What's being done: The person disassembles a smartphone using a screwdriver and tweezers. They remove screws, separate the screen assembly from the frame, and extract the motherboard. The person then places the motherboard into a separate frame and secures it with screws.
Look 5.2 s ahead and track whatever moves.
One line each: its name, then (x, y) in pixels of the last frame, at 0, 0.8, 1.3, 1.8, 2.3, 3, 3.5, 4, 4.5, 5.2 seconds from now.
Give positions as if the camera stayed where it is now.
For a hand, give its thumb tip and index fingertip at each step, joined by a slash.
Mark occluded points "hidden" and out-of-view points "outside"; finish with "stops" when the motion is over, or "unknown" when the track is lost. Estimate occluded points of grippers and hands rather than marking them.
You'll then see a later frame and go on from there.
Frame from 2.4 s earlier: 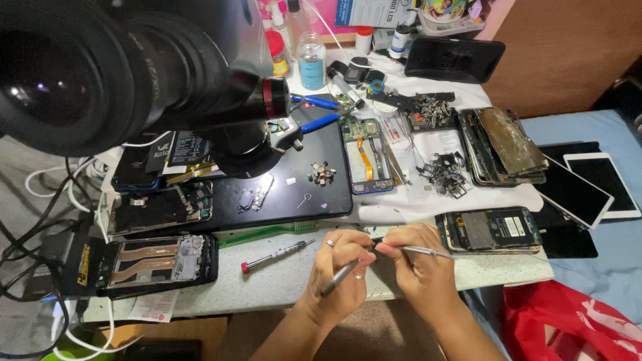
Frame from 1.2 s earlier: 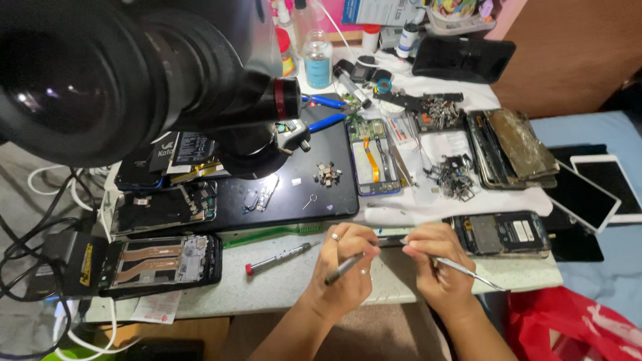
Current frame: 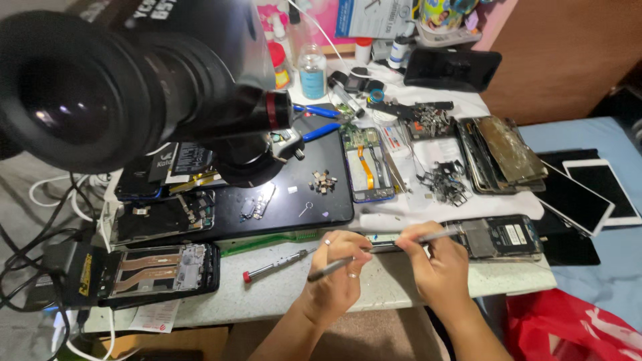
black smartphone frame: (387, 244) (381, 245) (382, 245) (379, 245) (379, 246) (372, 246) (374, 244) (371, 245) stops
metal tweezers: (331, 268) (335, 267) (331, 270) (333, 251) (337, 224) (331, 240) (332, 301) (341, 220) (330, 242) (280, 255)
thin metal pry tool: (433, 236) (440, 252) (424, 295) (439, 280) (440, 249) (414, 245) (417, 238) (415, 242) (419, 246) (416, 235)
left hand: (367, 251)/(361, 248) (369, 251)/(364, 247) (369, 255)/(362, 249) (364, 251)/(363, 246) (368, 239)/(358, 227) (359, 243)/(351, 234) (361, 265)/(356, 262) (355, 241)/(351, 231) (352, 246)/(349, 236) (311, 245)/(310, 244)
right hand: (402, 237)/(407, 236) (388, 247)/(396, 244) (390, 262)/(388, 256) (385, 258)/(395, 251) (390, 247)/(397, 243) (378, 244)/(386, 245) (380, 241)/(388, 242) (379, 241)/(388, 242) (377, 244)/(387, 245) (380, 239)/(387, 245)

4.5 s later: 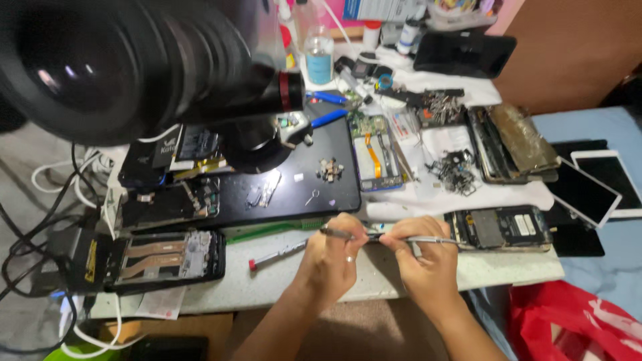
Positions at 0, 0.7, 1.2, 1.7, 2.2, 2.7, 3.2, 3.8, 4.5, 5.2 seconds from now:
black smartphone frame: (379, 238) (374, 238) (375, 239) (401, 236) (430, 233) (434, 220) (389, 228) (396, 233) (409, 239) (414, 234)
metal tweezers: (340, 234) (287, 249) (292, 243) (256, 287) stops
thin metal pry tool: (426, 240) (424, 228) (428, 234) (440, 239) (436, 242) (362, 242) (337, 257) (356, 242) (364, 250) (365, 265)
left hand: (359, 239)/(356, 229) (319, 237)/(317, 236) (269, 251)/(264, 255) (429, 261)/(432, 227) (429, 243)/(437, 230) (370, 242)/(371, 232) (315, 273)/(323, 257) (342, 248)/(351, 244) (351, 263)/(353, 254) (347, 284)/(360, 261)
right hand: (385, 237)/(394, 238) (387, 232)/(394, 238) (389, 234)/(397, 239) (397, 247)/(405, 237) (413, 262)/(430, 231) (438, 223)/(444, 207) (385, 223)/(382, 204) (368, 228)/(399, 210) (373, 235)/(435, 211) (397, 244)/(438, 224)

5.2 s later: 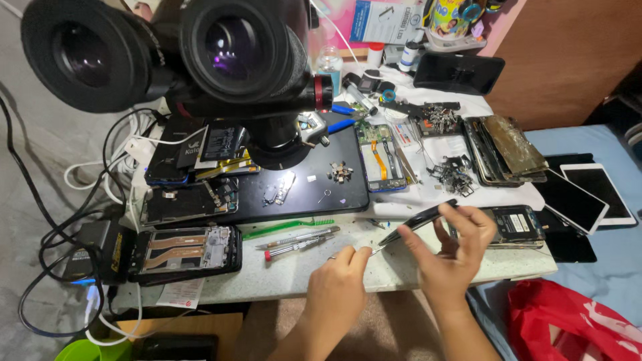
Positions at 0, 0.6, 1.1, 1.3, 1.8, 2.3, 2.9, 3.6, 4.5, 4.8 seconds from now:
black smartphone frame: (418, 222) (432, 221) (430, 223) (426, 222) (417, 220) (421, 231) (429, 231) (418, 215) (421, 226) (422, 224)
thin metal pry tool: (373, 253) (385, 248) (384, 247) (384, 245) (380, 240) (376, 243) (378, 247) (380, 240) stops
left hand: (357, 271)/(369, 250) (373, 267)/(380, 244) (371, 265)/(378, 243) (370, 265)/(377, 243) (367, 266)/(369, 249) (356, 255)/(368, 246) (363, 271)/(366, 249) (368, 266)/(368, 251) (357, 243)/(359, 245) (359, 250)/(362, 245)
right hand: (403, 232)/(441, 211) (428, 227)/(469, 210) (421, 228)/(464, 212) (416, 230)/(459, 212) (398, 233)/(438, 212) (402, 247)/(450, 232) (410, 246)/(462, 234) (402, 229)/(437, 204) (405, 243)/(439, 213) (406, 243)/(442, 212)

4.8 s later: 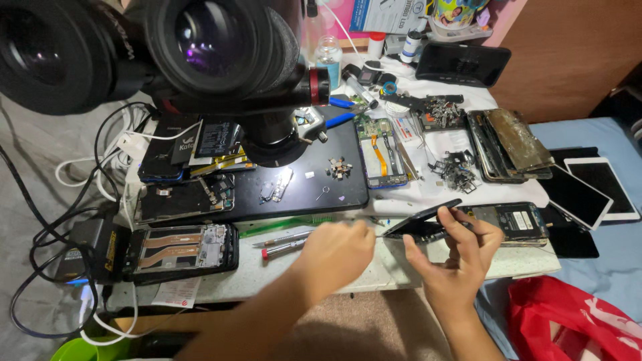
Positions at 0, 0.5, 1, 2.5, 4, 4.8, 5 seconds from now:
black smartphone frame: (422, 222) (407, 209) (393, 195) (417, 196) (404, 197) (415, 202) (417, 202)
thin metal pry tool: (377, 237) (365, 233) (347, 222) (356, 228) (358, 166) (382, 169) (372, 177)
left hand: (359, 247)/(361, 242) (374, 234)/(370, 232) (366, 226)/(369, 226) (373, 235)/(379, 231) (376, 171)/(374, 157) (394, 171)/(397, 157) (388, 168)/(387, 155)
right hand: (406, 240)/(444, 209) (434, 195)/(459, 172) (418, 201)/(428, 174) (448, 192)/(405, 180) (435, 192)/(404, 182) (448, 195)/(401, 185) (450, 197)/(400, 186)

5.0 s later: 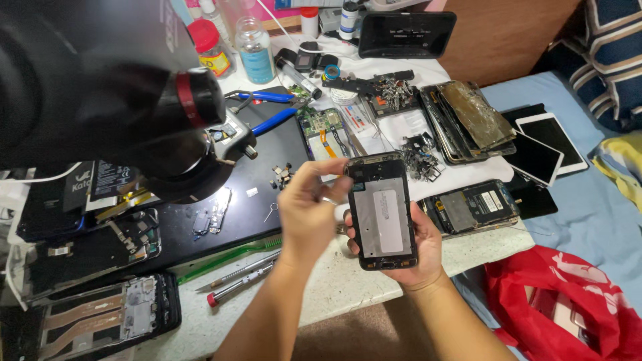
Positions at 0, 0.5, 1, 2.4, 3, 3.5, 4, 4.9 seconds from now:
black smartphone frame: (382, 211) (415, 210) stops
thin metal pry tool: (326, 191) (339, 289) (339, 266) (323, 274) (333, 286) (343, 297) (371, 304) (394, 332)
left hand: (344, 177)/(340, 162) (342, 283)/(347, 265) (322, 279)/(340, 257) (230, 287)/(243, 272) (320, 270)/(323, 265) (369, 298)/(373, 264) (398, 289)/(399, 280) (411, 299)/(403, 306)
right hand: (418, 201)/(360, 193) (453, 208)/(404, 184) (456, 214)/(405, 188) (447, 218)/(402, 197) (448, 216)/(401, 190) (449, 212)/(402, 191) (449, 214)/(394, 195) (449, 217)/(400, 194)

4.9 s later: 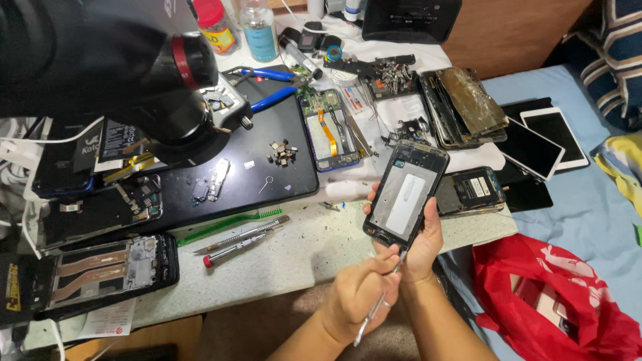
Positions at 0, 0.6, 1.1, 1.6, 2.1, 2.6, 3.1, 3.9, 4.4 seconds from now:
thin metal pry tool: (377, 304) (392, 303) (354, 288) (383, 306) (382, 296) (350, 276) (401, 282) (388, 245) (380, 251)
left hand: (396, 273)/(388, 279) (402, 272)/(391, 282) (388, 263)/(379, 265) (400, 273)/(388, 281) (399, 265)/(389, 271) (369, 252)/(370, 250) (388, 264)/(391, 260) (377, 249)/(371, 239) (384, 261)/(371, 234)
right hand: (439, 199)/(395, 176) (439, 197)/(396, 173) (441, 200)/(395, 175) (442, 198)/(397, 175) (443, 200)/(401, 174) (438, 201)/(396, 178) (436, 206)/(392, 182) (436, 208)/(387, 185) (436, 209)/(383, 187)

